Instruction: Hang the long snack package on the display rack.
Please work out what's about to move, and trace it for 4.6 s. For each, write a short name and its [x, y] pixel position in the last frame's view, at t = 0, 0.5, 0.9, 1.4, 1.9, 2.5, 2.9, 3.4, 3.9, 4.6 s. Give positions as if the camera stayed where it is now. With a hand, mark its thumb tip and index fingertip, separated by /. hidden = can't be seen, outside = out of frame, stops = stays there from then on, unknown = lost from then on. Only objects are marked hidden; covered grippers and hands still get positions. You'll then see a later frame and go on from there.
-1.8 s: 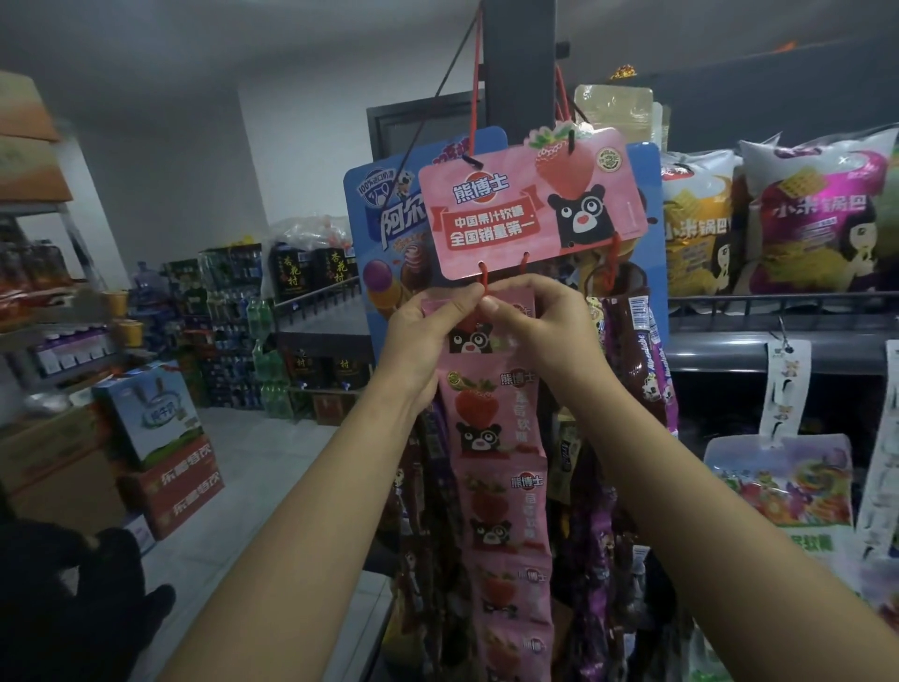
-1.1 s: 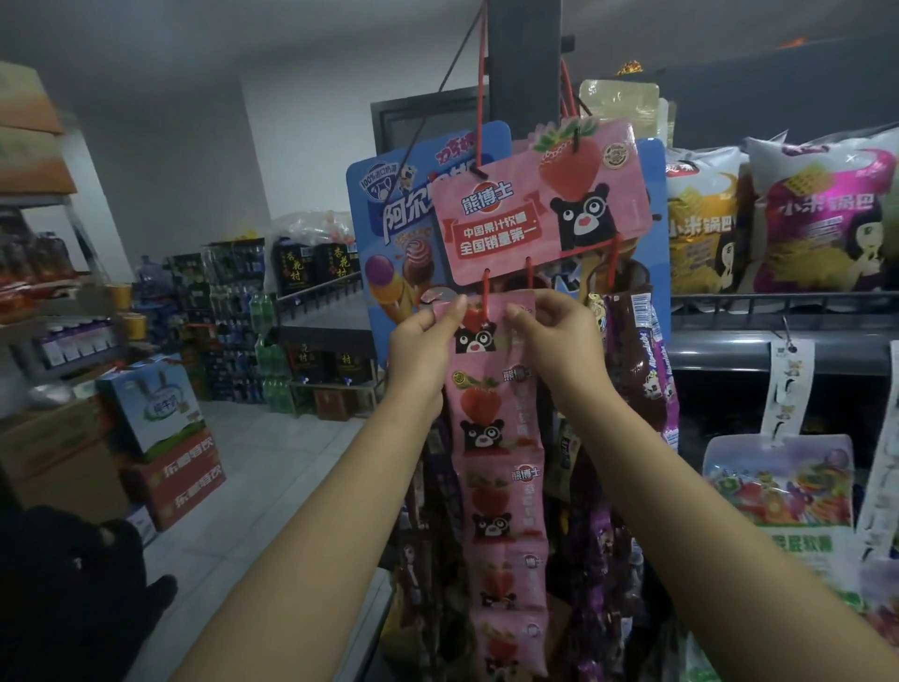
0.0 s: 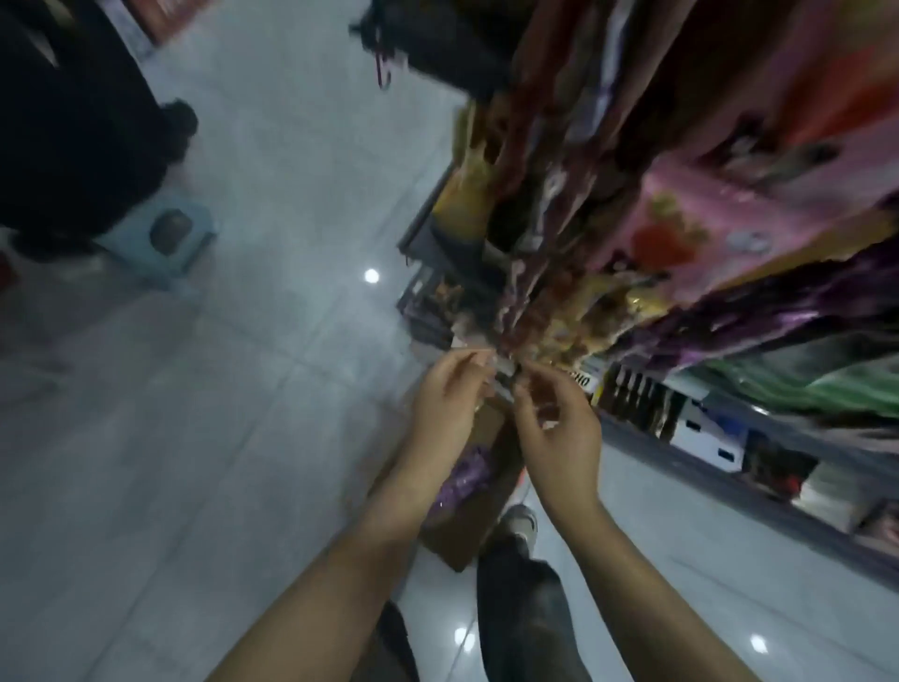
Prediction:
yellow apple candy strip: hidden [434, 431] [434, 431] [440, 426] [433, 455] [332, 534] outside outside hidden outside
left hand: [484, 358]/[499, 354] [440, 453]/[447, 461] [427, 473]/[415, 483] [424, 473]/[426, 480] [444, 475]/[443, 475] [363, 449]/[385, 469] [334, 630]/[364, 554] unknown
right hand: [517, 383]/[519, 361] [463, 452]/[463, 445] [455, 467]/[459, 461] [443, 459]/[448, 456] [452, 452]/[454, 450] [375, 512]/[398, 503] [464, 643]/[456, 535] unknown

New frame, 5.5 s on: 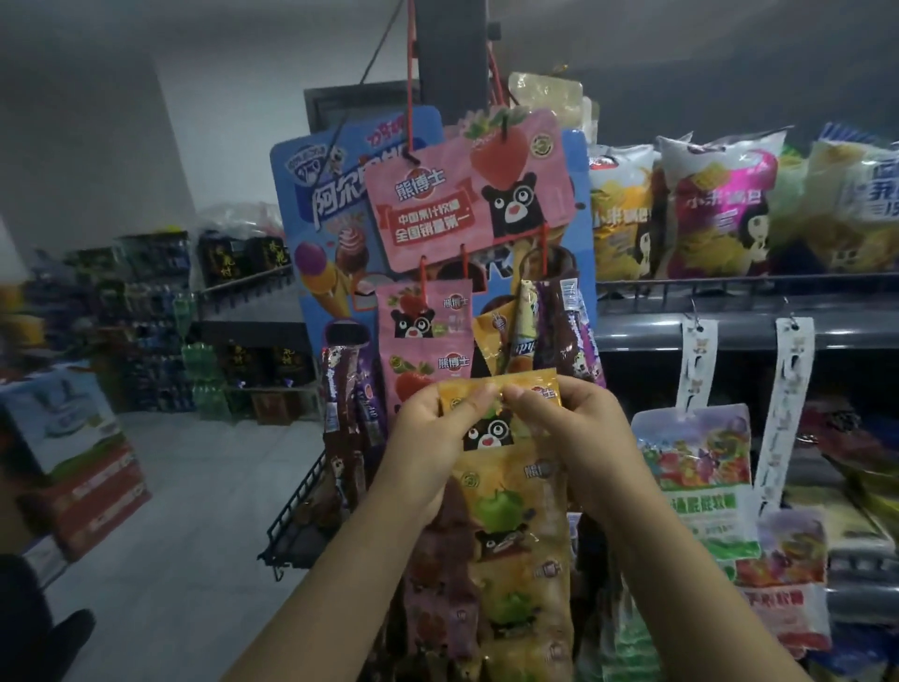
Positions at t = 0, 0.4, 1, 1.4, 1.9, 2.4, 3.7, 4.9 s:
yellow apple candy strip: [514, 534] [518, 514] [497, 507] [502, 493] [538, 446] [550, 442] [468, 432] [481, 436]
left hand: [490, 382]/[496, 383] [483, 352]/[496, 359] [463, 344]/[474, 349] [457, 330]/[468, 337] [447, 268]/[450, 263] [479, 256]/[485, 273] [453, 269]/[447, 262] [451, 276]/[455, 262]
right hand: [508, 386]/[501, 395] [507, 373]/[493, 385] [492, 369]/[481, 375] [483, 356]/[478, 373] [532, 295]/[538, 324] [542, 293]/[545, 320] [467, 266]/[466, 277] [470, 295]/[464, 276]

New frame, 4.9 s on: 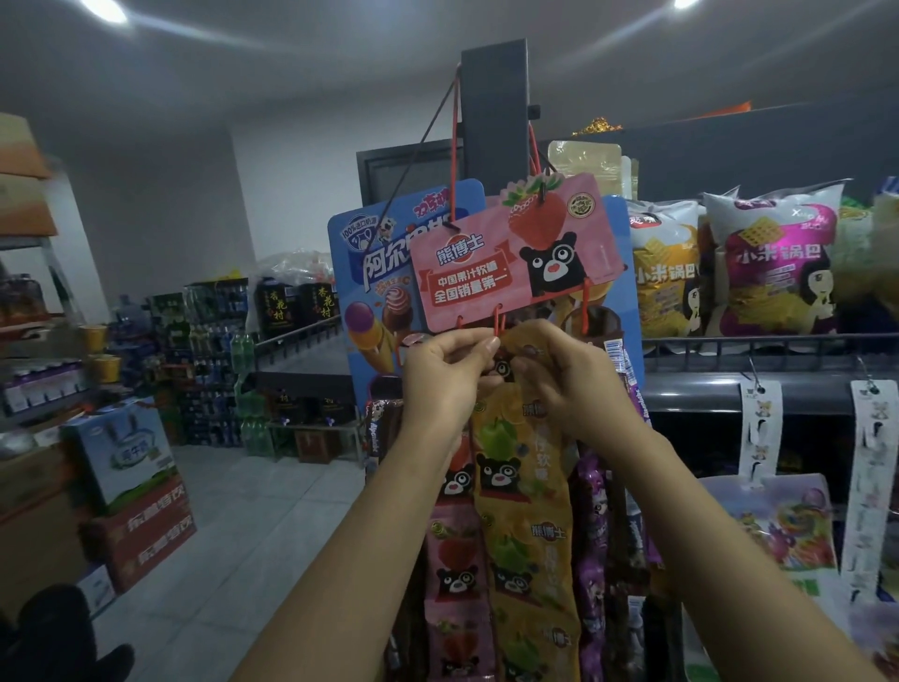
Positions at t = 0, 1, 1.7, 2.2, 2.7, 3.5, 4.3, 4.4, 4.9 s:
yellow apple candy strip: [524, 506] [541, 520] stops
left hand: [493, 338]/[497, 325] [463, 389]/[472, 368] [411, 608]/[424, 591] outside outside outside outside outside outside
right hand: [512, 357]/[505, 338] [529, 377]/[558, 317] [458, 640]/[456, 602] outside outside outside outside outside outside

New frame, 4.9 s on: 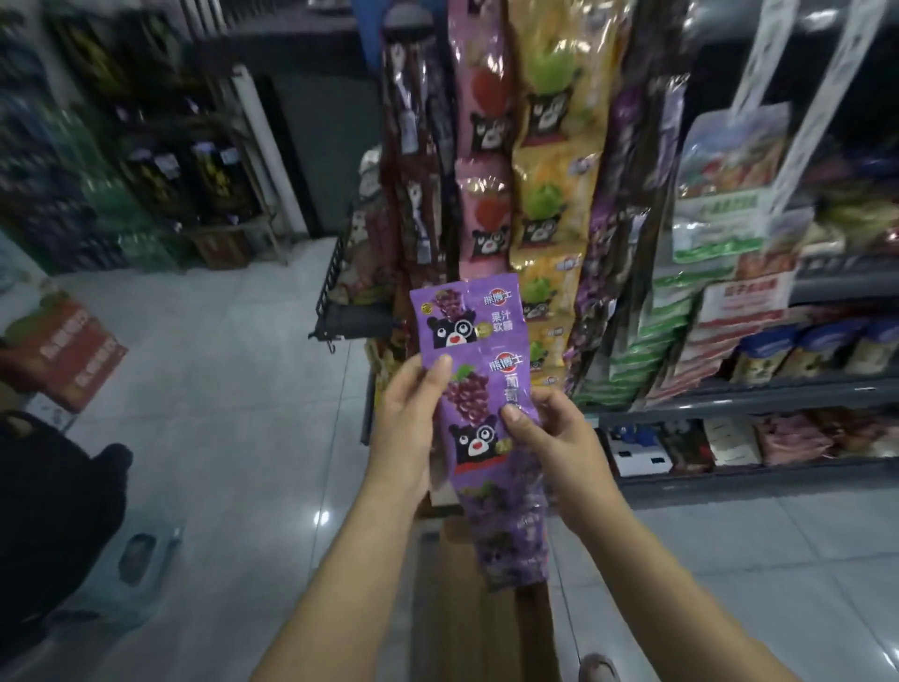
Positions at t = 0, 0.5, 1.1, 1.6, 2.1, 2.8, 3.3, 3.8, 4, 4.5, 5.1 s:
purple grape candy strip: [485, 429] [566, 362] [640, 293] [684, 201] [665, 157] [655, 131] [614, 131] [628, 126] [621, 132] [611, 130] [613, 128]
left hand: [454, 361]/[461, 352] [572, 199]/[578, 196] [659, 131]/[654, 136] outside outside outside outside outside outside outside outside
right hand: [503, 409]/[508, 405] [585, 320]/[584, 305] [673, 134]/[658, 156] [717, 17]/[713, 37] outside outside outside outside outside outside outside

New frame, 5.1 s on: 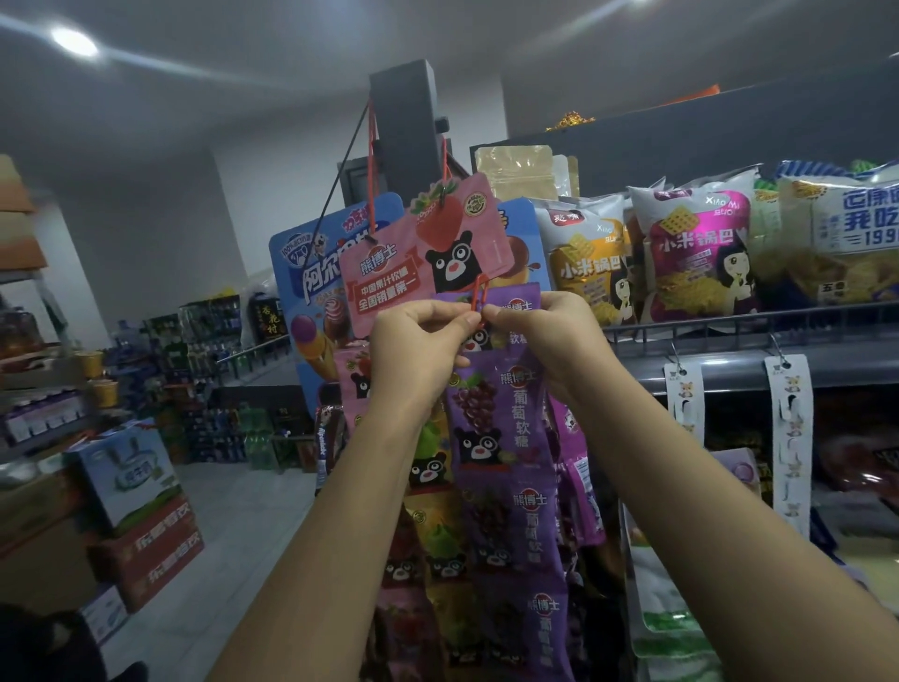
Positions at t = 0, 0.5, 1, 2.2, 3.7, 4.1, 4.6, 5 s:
purple grape candy strip: [506, 485] [514, 490] [514, 493] [511, 486] [508, 494] [503, 510] [504, 536] [498, 536]
left hand: [472, 312]/[471, 309] [473, 319]/[471, 319] [473, 320]/[471, 319] [473, 323]/[473, 325] [444, 340]/[437, 335] [456, 408]/[455, 398] [472, 528]/[473, 518] [469, 586]/[465, 547]
right hand: [484, 310]/[483, 315] [485, 319]/[479, 314] [487, 315]/[479, 306] [498, 324]/[493, 315] [490, 323]/[494, 318] [514, 401]/[540, 336] [518, 546]/[546, 501] [531, 605]/[550, 568]

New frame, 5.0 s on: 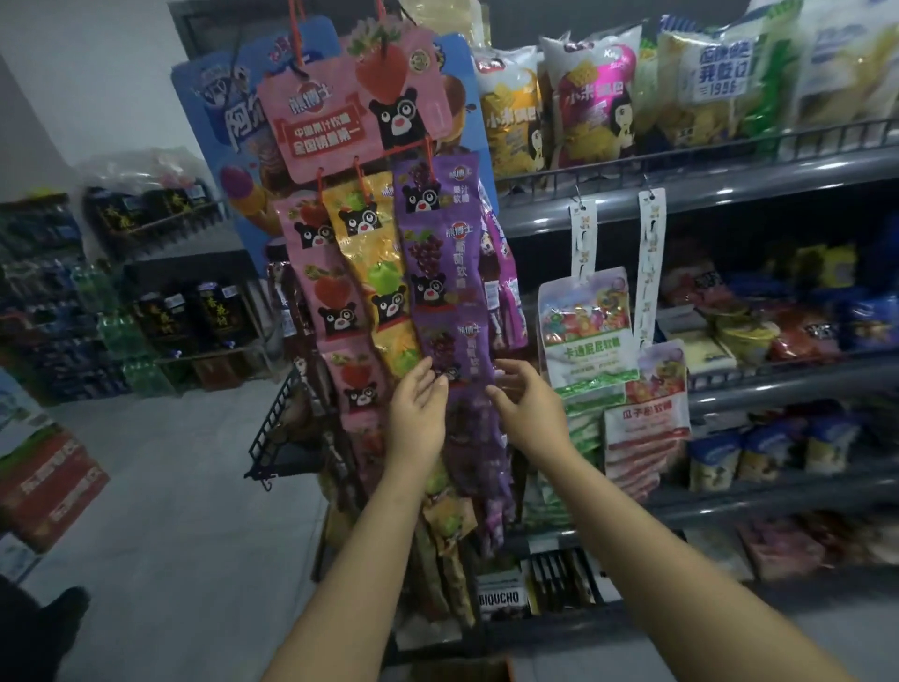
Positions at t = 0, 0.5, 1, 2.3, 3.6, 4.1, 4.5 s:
purple grape candy strip: [457, 345] [458, 312] stops
strip of green-and-white gummy bags: [583, 380] [583, 380] [583, 380] [563, 376] [578, 381] [575, 382] [569, 379]
left hand: [442, 377]/[432, 357] [477, 452]/[488, 441] [569, 416]/[573, 406] [534, 369]/[522, 376] [555, 383]/[521, 380] [562, 394]/[528, 402] [569, 416]/[530, 427]
right hand: [486, 384]/[496, 362] [545, 464]/[543, 450] [638, 423]/[630, 416] [583, 373]/[594, 356] [611, 378]/[603, 371] [613, 391]/[605, 384] [608, 414]/[602, 406]

